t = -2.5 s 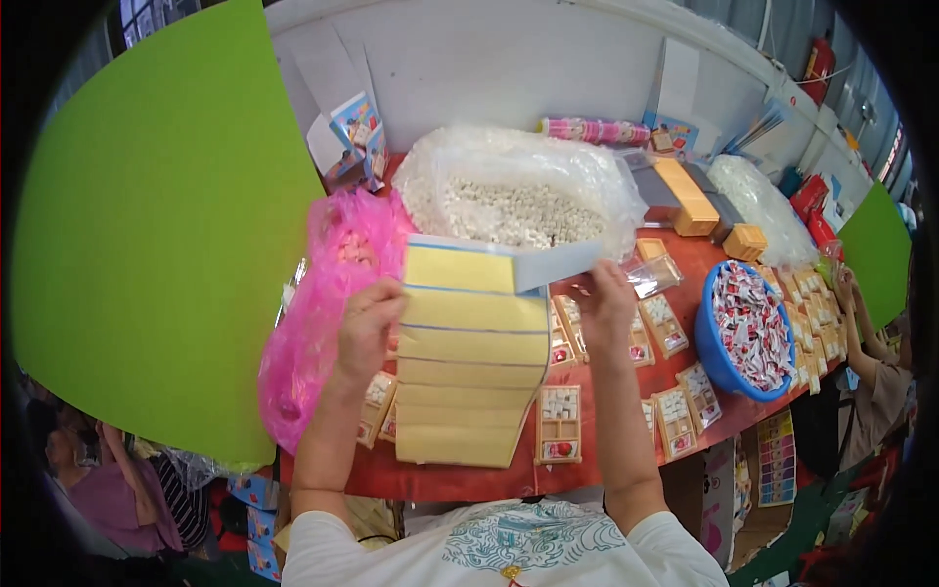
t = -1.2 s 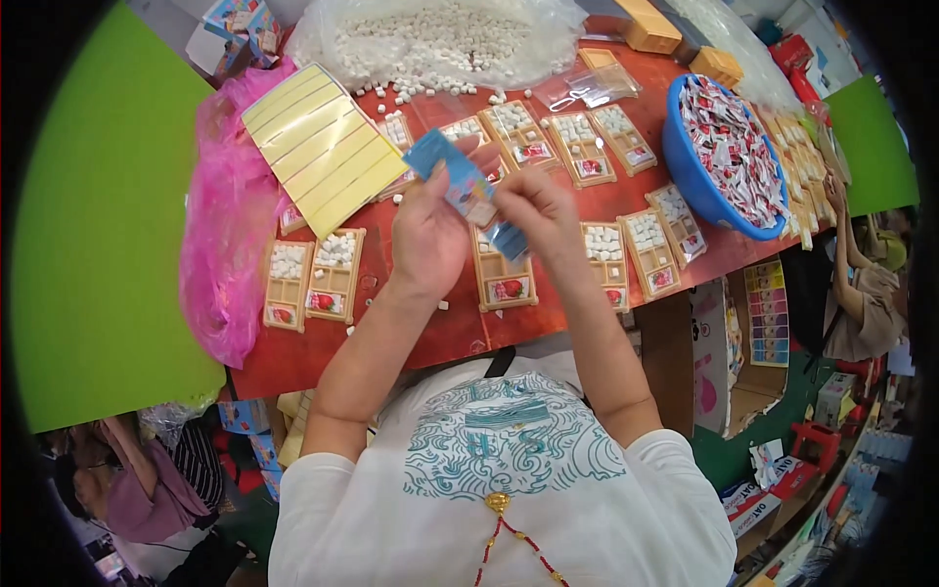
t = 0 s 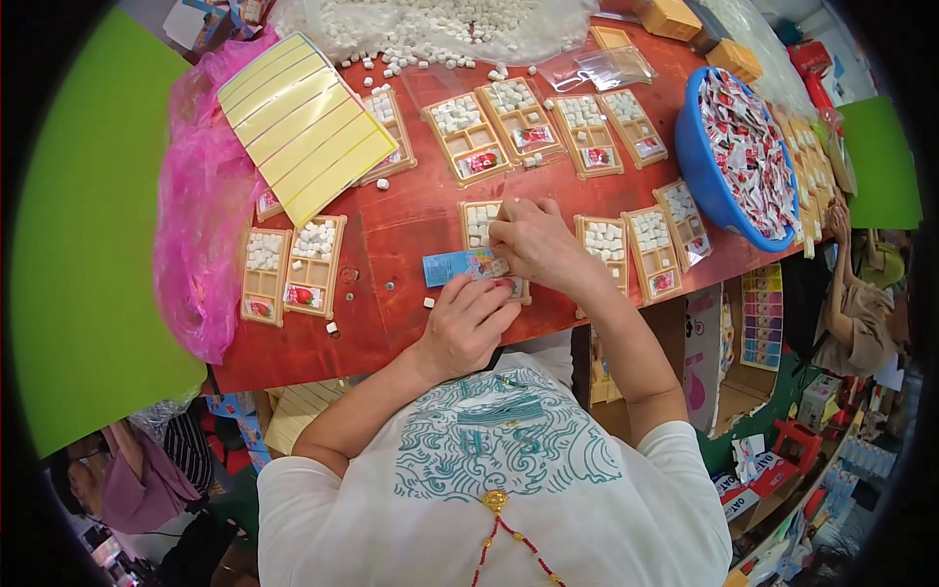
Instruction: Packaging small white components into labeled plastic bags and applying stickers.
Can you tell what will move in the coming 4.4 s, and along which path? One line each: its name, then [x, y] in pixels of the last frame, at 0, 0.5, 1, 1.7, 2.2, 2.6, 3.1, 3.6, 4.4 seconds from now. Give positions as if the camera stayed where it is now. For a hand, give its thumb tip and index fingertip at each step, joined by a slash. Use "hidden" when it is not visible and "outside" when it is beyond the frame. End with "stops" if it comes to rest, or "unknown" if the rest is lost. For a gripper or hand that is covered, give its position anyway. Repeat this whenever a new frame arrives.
blue sticker label: [472, 267] [460, 255] [495, 244] [480, 242] [469, 241] [443, 271] [460, 292] [469, 313] [454, 309]
tan tray of white pieces: [491, 247] [491, 247] [496, 239] hidden hidden [444, 262] [454, 272] [455, 291] [437, 286]
left hand: [499, 323]/[513, 302] [492, 295]/[493, 266] [521, 283]/[516, 257] [492, 281]/[491, 249] [512, 298]/[512, 267] [441, 309]/[442, 285] [432, 290]/[415, 262] [445, 302]/[453, 300] [421, 304]/[436, 276]
right hand: [499, 247]/[500, 242] [505, 246]/[506, 230] [521, 213]/[520, 186] [498, 178]/[493, 165] [507, 198]/[491, 176] [487, 227]/[481, 220] [495, 241]/[492, 230] [484, 255]/[477, 242] [510, 290]/[506, 290]

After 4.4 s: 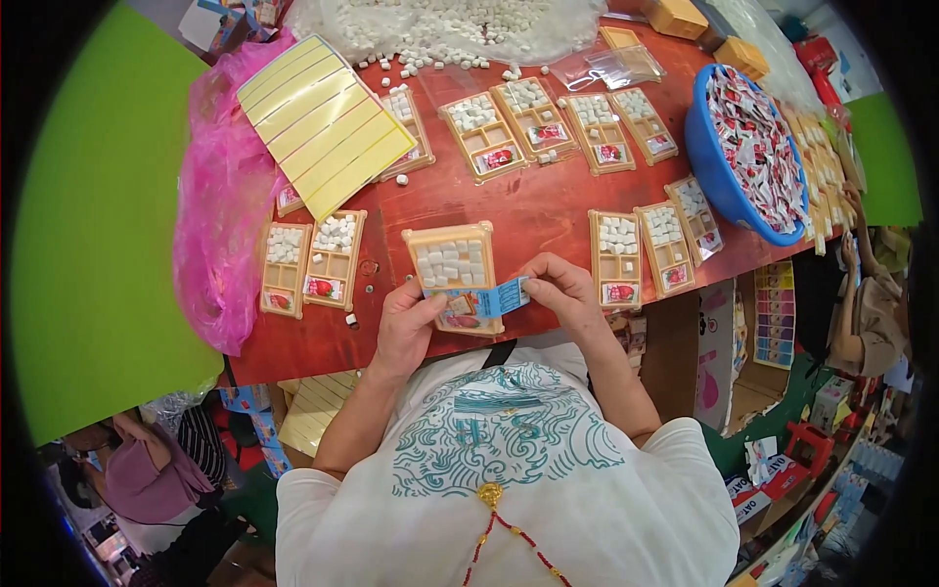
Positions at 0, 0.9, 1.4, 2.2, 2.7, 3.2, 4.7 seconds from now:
blue sticker label: [472, 302] [477, 323] [472, 330] [476, 314] [498, 296] [525, 336] hidden
tan tray of white pieces: [456, 277] [444, 344] [445, 350] [441, 326] [491, 270] [510, 311] hidden
left hand: [440, 297]/[454, 270] [478, 336]/[469, 320] [465, 321]/[457, 321] [460, 311]/[454, 309] [488, 308]/[500, 285] [503, 331]/[515, 310] [330, 292]/[299, 263]
right hand: [526, 283]/[523, 283] [484, 320]/[485, 310] [478, 336]/[477, 323] [492, 341]/[485, 312] [504, 299]/[491, 276] [523, 343]/[522, 328] [384, 290]/[355, 254]

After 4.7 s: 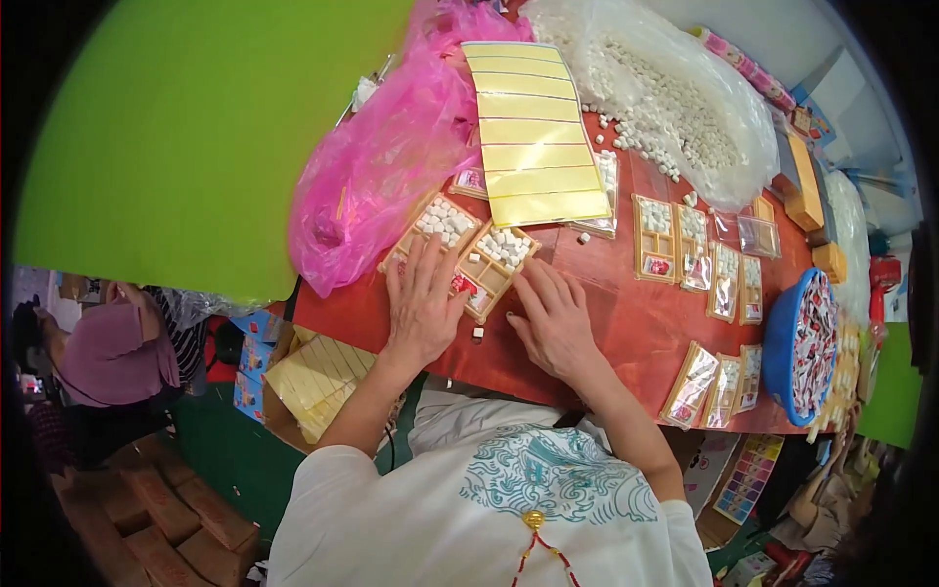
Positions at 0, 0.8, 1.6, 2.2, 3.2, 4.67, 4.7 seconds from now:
tan tray of white pieces: [489, 269] [537, 295] [579, 317] stops
left hand: [463, 293]/[451, 250] [461, 332]/[455, 290] [523, 344]/[527, 336] [601, 381]/[602, 360] [438, 377]/[441, 370] [417, 428]/[411, 421] [425, 427]/[421, 422]
right hand: [519, 321]/[520, 279] [558, 339]/[555, 318] [599, 349]/[602, 332] [608, 310]/[627, 268] [578, 310]/[589, 266] [556, 333]/[547, 305] [558, 333]/[550, 305]

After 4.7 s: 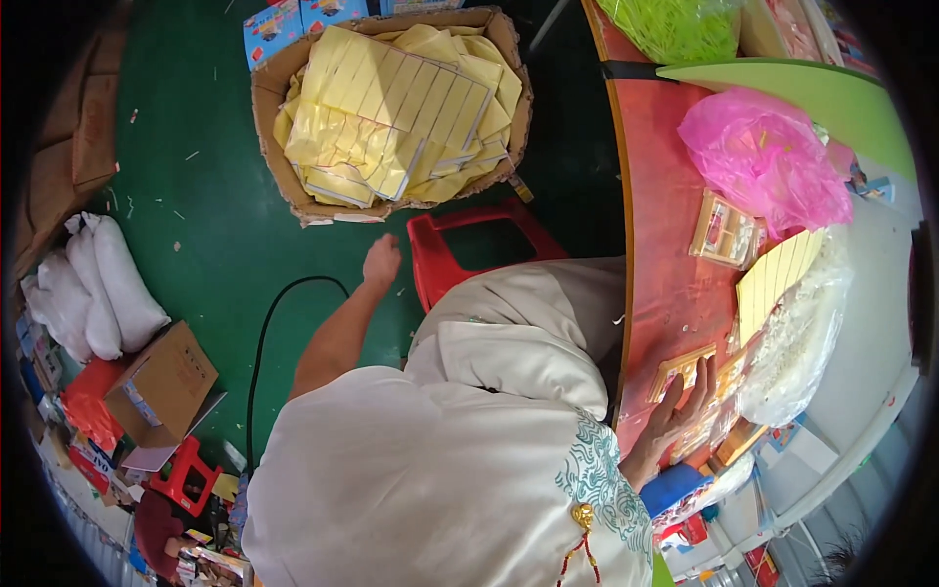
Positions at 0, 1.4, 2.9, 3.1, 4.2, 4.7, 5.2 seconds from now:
left hand: [394, 245]/[392, 234] [442, 260]/[448, 264] [655, 399]/[679, 401] [661, 393]/[692, 387] [687, 347]/[696, 342] [687, 347]/[699, 345] [671, 350]/[687, 347]
right hand: [685, 373]/[703, 355] [713, 387]/[725, 377] [688, 409]/[705, 402] [675, 394]/[699, 390] [693, 382]/[700, 381] [683, 379]/[694, 379] [682, 379]/[698, 379]

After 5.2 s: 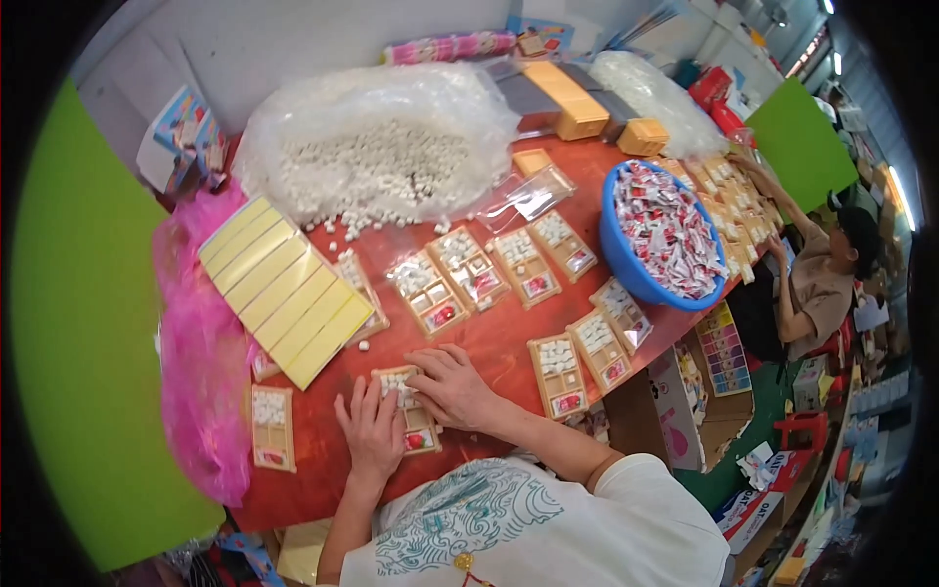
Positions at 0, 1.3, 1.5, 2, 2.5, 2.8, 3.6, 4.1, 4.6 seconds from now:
clear plastic tray lid: hidden [547, 182] [547, 180] [538, 180] [564, 204] [466, 344] [408, 411] [412, 405] [399, 400]
left hand: [396, 414]/[391, 393] [381, 412]/[369, 390] [375, 401]/[368, 385] [395, 414]/[385, 396] [394, 410]/[380, 383] [394, 409]/[378, 380] [392, 430]/[383, 405] [429, 437]/[410, 399] [438, 425]/[407, 383]
right hand: [423, 392]/[416, 376] [533, 181]/[535, 178] [525, 181]/[529, 177] [529, 174]/[534, 173] [564, 198]/[568, 188] [481, 327]/[473, 324] [427, 456]/[405, 440] [437, 454]/[422, 438] [396, 411]/[388, 360]

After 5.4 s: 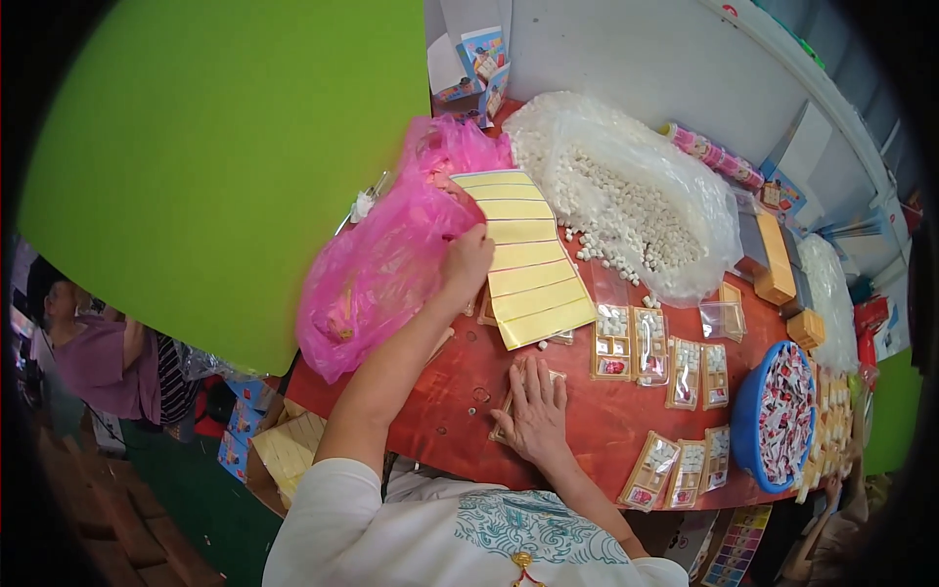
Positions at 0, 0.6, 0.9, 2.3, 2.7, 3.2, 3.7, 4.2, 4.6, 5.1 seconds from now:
yellow sticker backing sheet: [528, 258] [572, 237] [518, 403] hidden hidden hidden hidden hidden hidden hidden
small white piece: [543, 345] [543, 345] [543, 345] [543, 345] [543, 345] [534, 331] [638, 243] hidden hidden hidden
left hand: [489, 240]/[488, 238] [565, 301]/[565, 294] [450, 439]/[456, 431] [482, 439]/[496, 425] [489, 399]/[500, 383] [497, 401]/[507, 384] [530, 373]/[543, 357] [547, 351]/[561, 333] [646, 433]/[667, 407] [469, 353]/[481, 342]
right hand: [494, 413]/[517, 367] [500, 409]/[519, 366] [510, 412]/[517, 382] [570, 425]/[572, 417] [569, 408]/[573, 405] [536, 351]/[532, 339] [635, 253]/[640, 236] [614, 282]/[616, 273] [584, 261]/[588, 254] [727, 191]/[733, 182]

